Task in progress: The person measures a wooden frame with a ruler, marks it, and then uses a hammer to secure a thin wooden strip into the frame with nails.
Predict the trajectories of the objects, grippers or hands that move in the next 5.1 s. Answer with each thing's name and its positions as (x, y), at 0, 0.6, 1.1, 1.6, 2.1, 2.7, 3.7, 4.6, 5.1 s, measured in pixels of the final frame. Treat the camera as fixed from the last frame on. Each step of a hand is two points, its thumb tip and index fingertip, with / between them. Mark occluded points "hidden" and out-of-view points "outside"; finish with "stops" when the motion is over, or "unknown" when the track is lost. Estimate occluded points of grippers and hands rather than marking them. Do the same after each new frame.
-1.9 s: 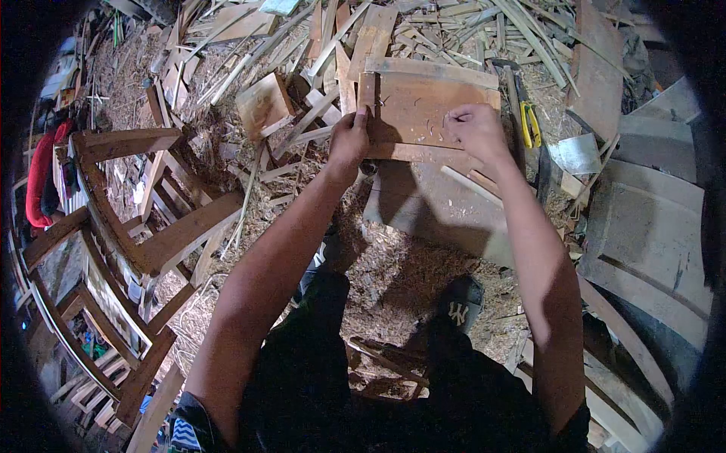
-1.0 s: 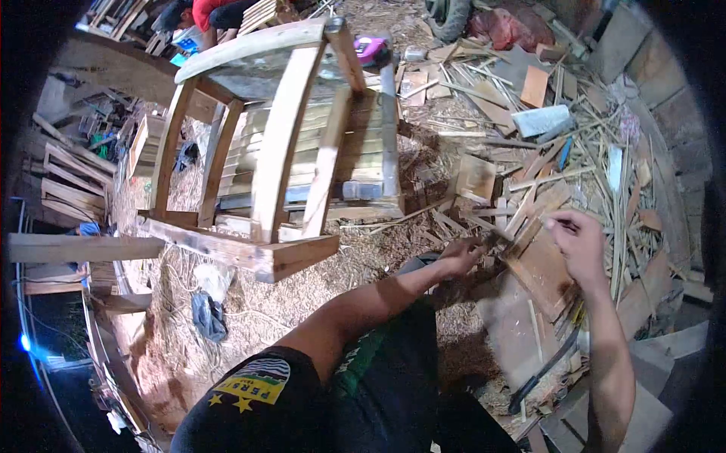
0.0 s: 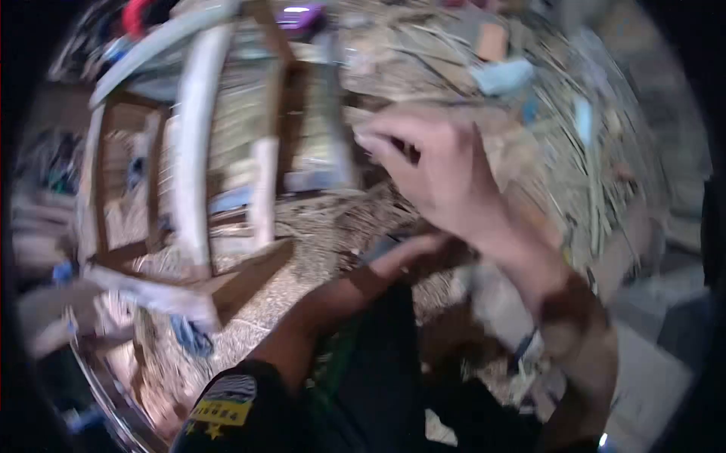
left hand: (461, 225)/(462, 215) (460, 226)/(455, 222) (462, 229)/(452, 222) (456, 232)/(448, 225) (456, 233)/(447, 227) (455, 233)/(448, 226) (452, 233)/(446, 226) (451, 240)/(453, 227) (448, 238)/(441, 234)
right hand: (370, 135)/(371, 126) (539, 233)/(537, 223) (532, 245)/(527, 236) (534, 239)/(533, 238) (537, 241)/(538, 239) (530, 248)/(531, 245) (537, 240)/(535, 241) (318, 147)/(329, 144) (532, 142)/(533, 135)

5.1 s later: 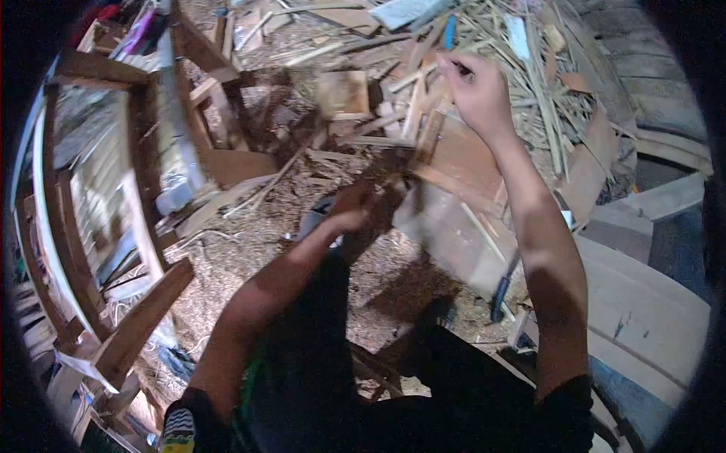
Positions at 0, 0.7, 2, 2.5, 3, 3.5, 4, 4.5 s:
right hand: (439, 60)/(441, 53) (448, 143)/(447, 134) (472, 155)/(470, 145) (469, 150)/(467, 142) (467, 150)/(468, 147) (464, 139)/(469, 139) stops

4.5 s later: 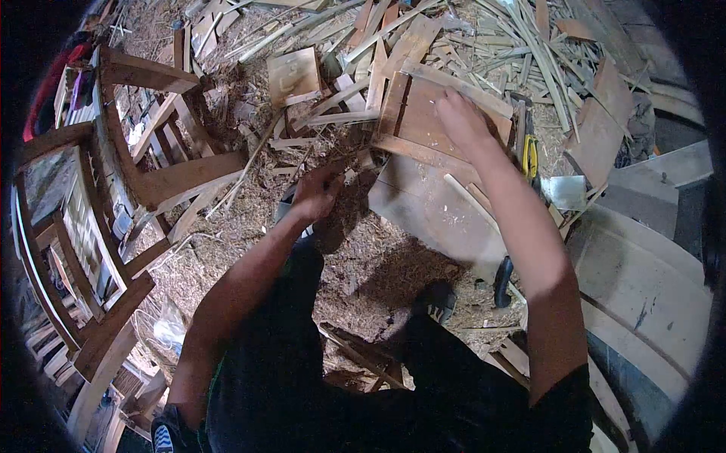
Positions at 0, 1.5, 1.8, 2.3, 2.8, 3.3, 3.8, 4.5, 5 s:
curved wooden panel: (440, 122) (440, 122) (440, 122) (440, 122) (460, 126) (469, 132) (470, 121) (464, 123) (469, 126)
thin pale wooden strip: (472, 202) (472, 202) (472, 202) (472, 202) (472, 202) (472, 202) (474, 198) (523, 211) (567, 128)
left hand: (341, 176)/(337, 169) (336, 180)/(339, 166) (341, 175)/(342, 162) (366, 145)/(352, 121) (393, 118)/(387, 99) (409, 92)/(399, 94) (414, 76)/(393, 82) (397, 81)/(377, 81) (410, 84)/(391, 85)
right hand: (441, 96)/(446, 94) (111, 209)/(116, 201) (167, 147)/(175, 134) (498, 190)/(512, 169) (504, 173)/(513, 159) (530, 178)/(533, 174) (487, 214)/(494, 209) (519, 231)/(515, 229) (561, 125)/(564, 114)

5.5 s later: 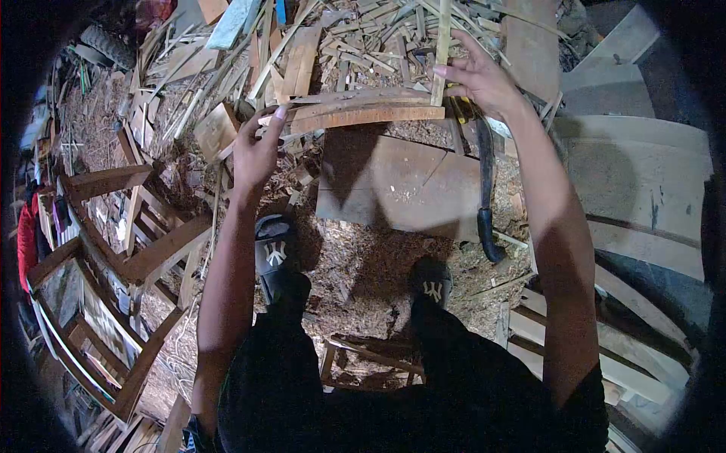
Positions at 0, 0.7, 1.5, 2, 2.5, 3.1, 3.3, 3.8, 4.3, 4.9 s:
right hand: (435, 66)/(439, 37) (437, 81)/(430, 52) (440, 84)/(441, 50) (436, 93)/(437, 50) (436, 92)/(440, 50) (437, 91)/(438, 50) (436, 92)/(440, 50) (435, 91)/(438, 47) (433, 85)/(429, 40) (433, 81)/(420, 65)

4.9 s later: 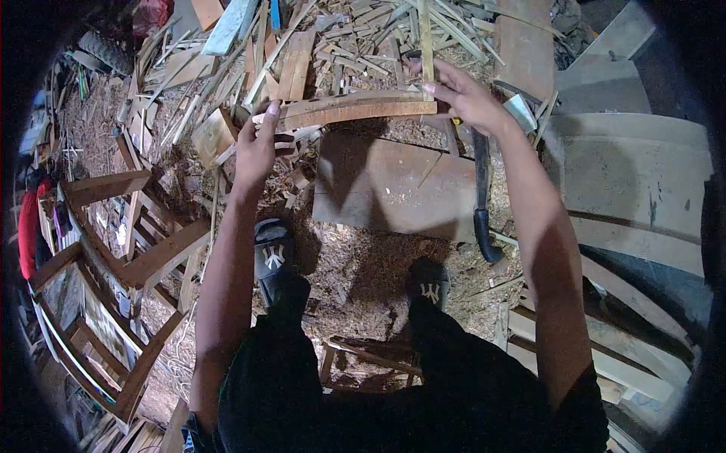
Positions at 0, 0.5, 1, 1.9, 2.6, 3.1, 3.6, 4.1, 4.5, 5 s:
curved wooden panel: (356, 108) (348, 115) (327, 167) (331, 161) (318, 149) (334, 154) (325, 157) (324, 154) (314, 129) (355, 109)
thin pale wooden strip: (427, 48) (434, 49) (416, 90) (411, 84) (438, 125) (425, 169) (415, 184) stops
left hand: (276, 103)/(284, 111) (256, 111)/(269, 114) (226, 147)/(252, 151) (268, 155)/(261, 140) (259, 177)/(253, 158) (267, 187)/(257, 160) (246, 197)/(228, 167) (228, 198)/(219, 171) (218, 197)/(213, 177) (209, 210)/(207, 192)
right hand: (425, 82)/(412, 67) (426, 95)/(421, 78) (402, 147)/(398, 122) (403, 142)/(397, 124) (434, 168)/(430, 156) (407, 155)/(410, 97) (389, 165)/(375, 131) (385, 158)/(369, 129) (379, 90)/(364, 71) (386, 77)/(383, 67)

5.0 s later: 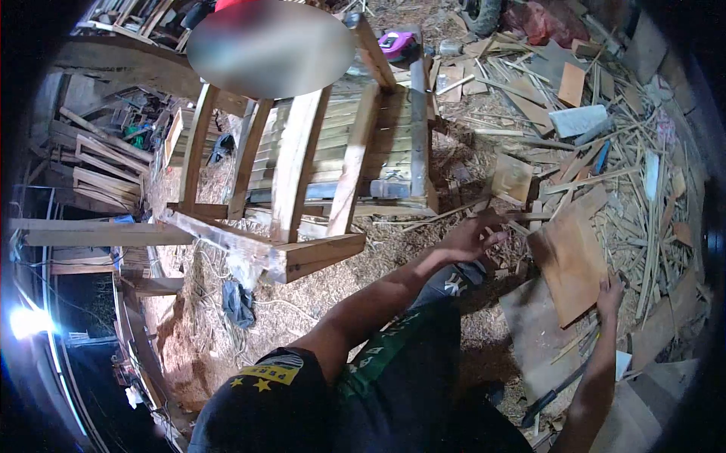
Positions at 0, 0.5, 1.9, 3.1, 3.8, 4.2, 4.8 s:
curved wooden panel: (571, 266) (556, 288) (556, 288) hidden hidden hidden hidden
wooden furniture frame with curved rails: (272, 159) (272, 159) (272, 159) (232, 132) (234, 126) (232, 131) (243, 127)
left hand: (501, 233)/(505, 219) (386, 269)/(392, 253) (102, 237)/(102, 216) (168, 170)/(185, 156) (160, 173)/(173, 164) (156, 175)/(171, 166) (164, 161)/(180, 153)
right hand: (604, 275)/(607, 266) (659, 279)/(669, 245) (424, 286)/(465, 185) (206, 143)/(226, 156) (399, 125)/(398, 116) (407, 142)/(400, 134) (407, 117)/(411, 108)

